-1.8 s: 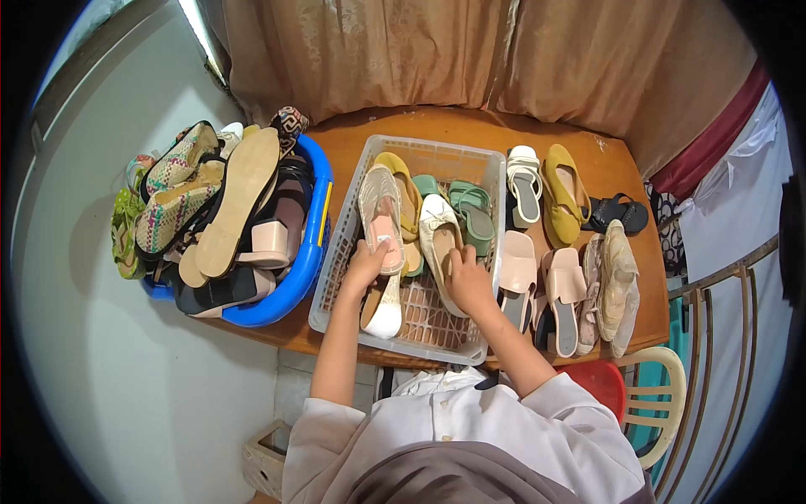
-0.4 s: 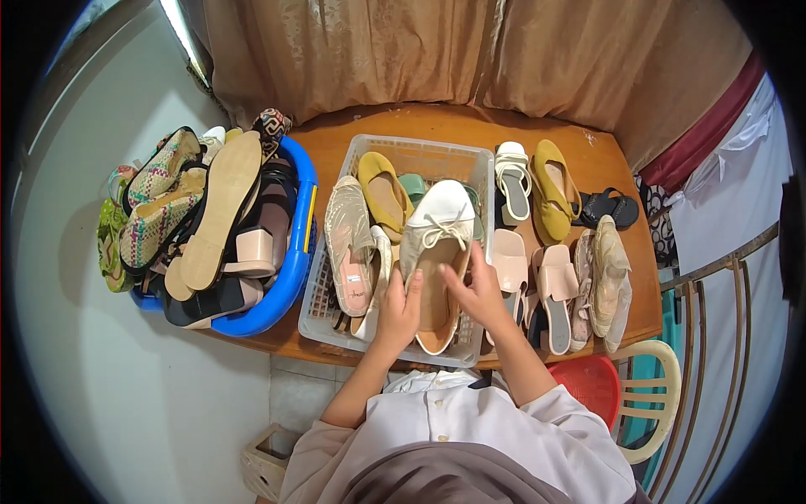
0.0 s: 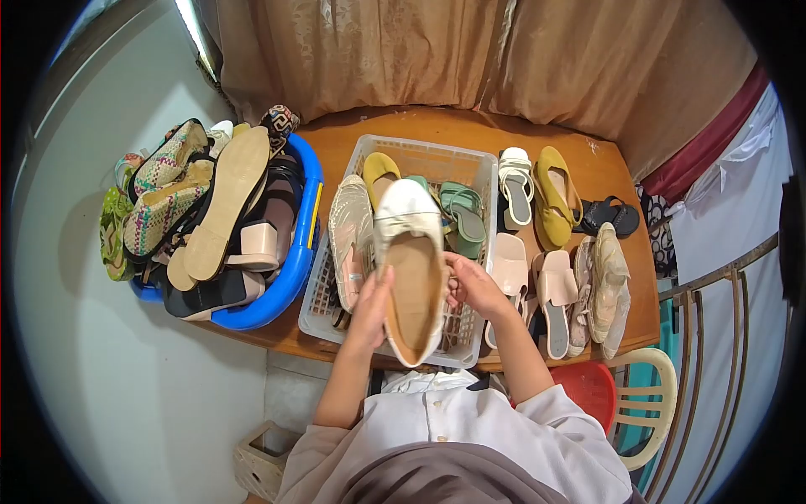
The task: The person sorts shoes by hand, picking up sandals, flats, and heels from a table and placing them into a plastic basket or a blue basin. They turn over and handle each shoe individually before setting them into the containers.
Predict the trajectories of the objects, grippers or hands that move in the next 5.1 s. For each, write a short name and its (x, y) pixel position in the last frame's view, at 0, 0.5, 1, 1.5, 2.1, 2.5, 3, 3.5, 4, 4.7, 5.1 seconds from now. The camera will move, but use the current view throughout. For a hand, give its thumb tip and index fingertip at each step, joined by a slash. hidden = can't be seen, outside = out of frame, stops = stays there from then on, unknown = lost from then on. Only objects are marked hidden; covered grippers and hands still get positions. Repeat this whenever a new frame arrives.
white lace ballet flat with bow: (411, 271) (336, 280) (320, 292) (354, 279) (331, 293) (366, 292) (356, 231) (364, 225) (355, 224) (391, 289) (410, 284)
white lace ballet flat with bow: (379, 265) (379, 265) (393, 285) (437, 267) (449, 279) (520, 252) (481, 297) (472, 284) (457, 279) (436, 276) (455, 282)
left hand: (386, 268)/(398, 264) (312, 284)/(328, 270) (296, 295)/(307, 279) (339, 292)/(329, 268) (314, 304)/(310, 281) (351, 286)/(358, 277) (386, 282)/(360, 252) (418, 291)/(372, 257) (402, 289)/(361, 243) (392, 266)/(421, 251) (423, 270)/(437, 255)
right hand: (451, 262)/(432, 261) (398, 322)/(376, 294) (432, 305)/(421, 292) (431, 312)/(444, 292) (476, 287)/(477, 281) (562, 286)/(573, 290) (516, 341)/(549, 338) (508, 325)/(537, 325) (492, 322)/(513, 319) (476, 323)/(476, 272) (463, 330)/(465, 251)

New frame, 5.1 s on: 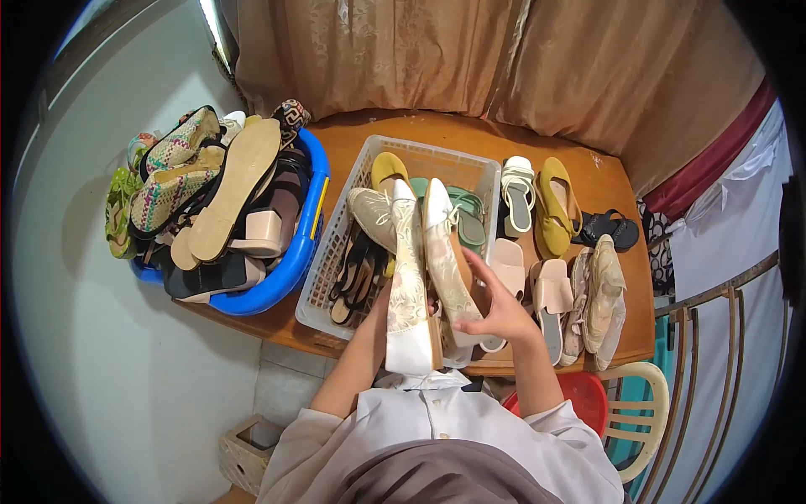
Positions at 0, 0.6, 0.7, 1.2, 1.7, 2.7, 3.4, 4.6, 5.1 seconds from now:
white lace ballet flat with bow: (408, 280) (414, 283) (427, 283) (435, 282) (442, 273) (441, 264) (460, 269) (577, 303) (564, 306)
white lace ballet flat with bow: (451, 265) (467, 264) (463, 270) (469, 268) (475, 255) (487, 238) hidden (549, 300) (542, 291)
left hand: (422, 266)/(437, 253) (426, 266)/(455, 270) (432, 265)/(456, 269) (448, 269)/(468, 271) (446, 261)/(421, 238) (427, 241)/(409, 230) (452, 247)/(443, 234) (437, 268)/(432, 261) (443, 278)/(441, 277)
right hand: (457, 326)/(463, 250) (460, 287)/(464, 293) (458, 293)/(459, 296) (463, 295)/(466, 300) (454, 294)/(480, 225) (488, 261)/(486, 237) (478, 267)/(476, 241) (577, 309)/(567, 305) (565, 315)/(563, 310)

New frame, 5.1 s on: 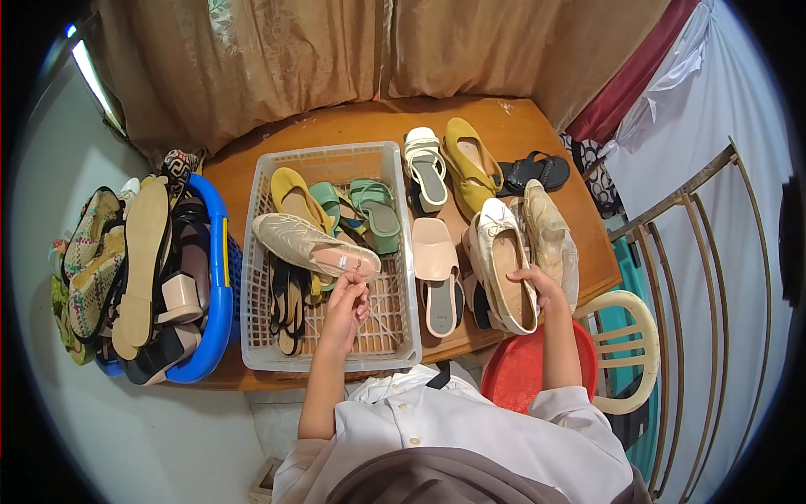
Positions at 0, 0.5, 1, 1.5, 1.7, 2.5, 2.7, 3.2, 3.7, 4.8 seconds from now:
white lace ballet flat with bow: (506, 266) (503, 266) (500, 267) (491, 268) (497, 254) (441, 276) (441, 275) (446, 273) (440, 280) (438, 262)
white lace ballet flat with bow: (479, 258) (475, 262) (474, 263) (466, 256) (463, 253) (417, 232) (419, 240) (422, 259) (419, 227) hidden
right hand: (510, 276)/(508, 270) (508, 273)/(516, 273) (507, 277)/(526, 266) (497, 277)/(502, 270) (495, 268)/(491, 258) (442, 279)/(440, 276) (439, 282)/(443, 274) (445, 280)/(461, 270) (438, 281)/(464, 255) (445, 235)/(456, 224)

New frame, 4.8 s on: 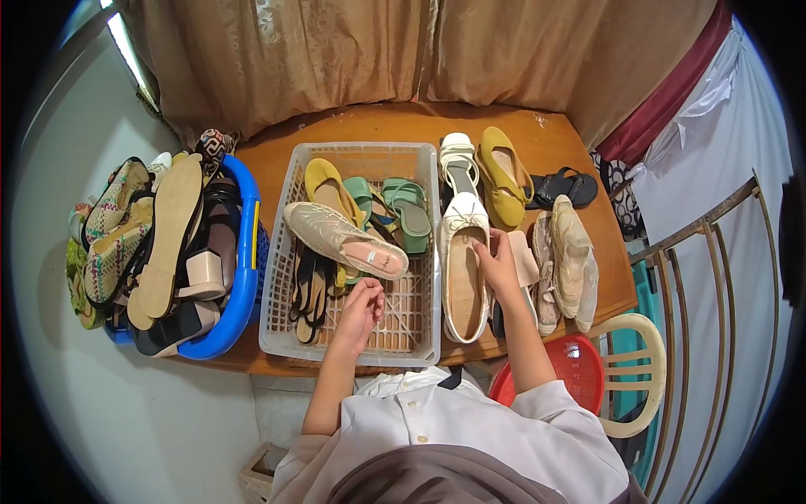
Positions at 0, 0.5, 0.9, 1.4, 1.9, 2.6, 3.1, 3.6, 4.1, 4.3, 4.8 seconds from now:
white lace ballet flat with bow: (465, 267) (465, 241) stops
beige lace mule with pink insole: (345, 241) (343, 240) (343, 242) (388, 289) (377, 297) stops
black slingback flat: (314, 286) (314, 286) (314, 286) (314, 286) (309, 266) (395, 255) (379, 283) (349, 279) (372, 283) (373, 283) (417, 262)
black slingback flat: (305, 326) (305, 326) (305, 326) (305, 326) (305, 326) (305, 326) (305, 326) (305, 326) (305, 326) (305, 326) (307, 286)
left hand: (377, 288)/(378, 289) (359, 263)/(349, 271) (343, 255)/(339, 269) (360, 304)/(352, 294) (316, 283)/(299, 281) (430, 328)/(427, 318) (371, 287)/(367, 277) (343, 282)/(331, 264) (359, 269)/(352, 261) (368, 269)/(364, 265) (305, 279)/(296, 266)
right hand: (474, 241)/(486, 231) (498, 251)/(510, 233) (498, 263)/(506, 244) (503, 278)/(509, 263) (507, 276)/(514, 259) (419, 266)/(411, 245) (413, 267)/(417, 234) (410, 267)/(415, 223) (405, 251)/(402, 217) (409, 249)/(403, 223) (452, 235)/(457, 212)

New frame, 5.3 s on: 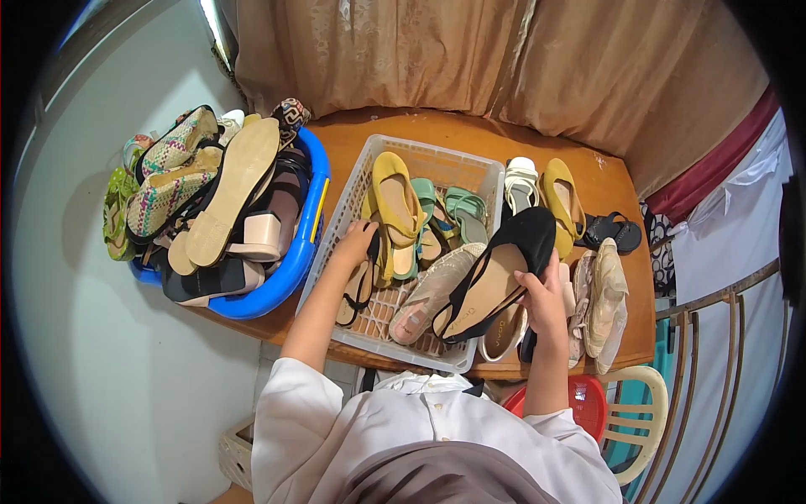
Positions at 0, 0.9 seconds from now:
black slingback flat: (497, 275) (540, 273)
black slingback flat: (360, 271) (385, 244)
left hand: (364, 256)/(376, 223) (349, 238)/(326, 215)
right hand: (520, 272)/(536, 241) (566, 280)/(582, 255)

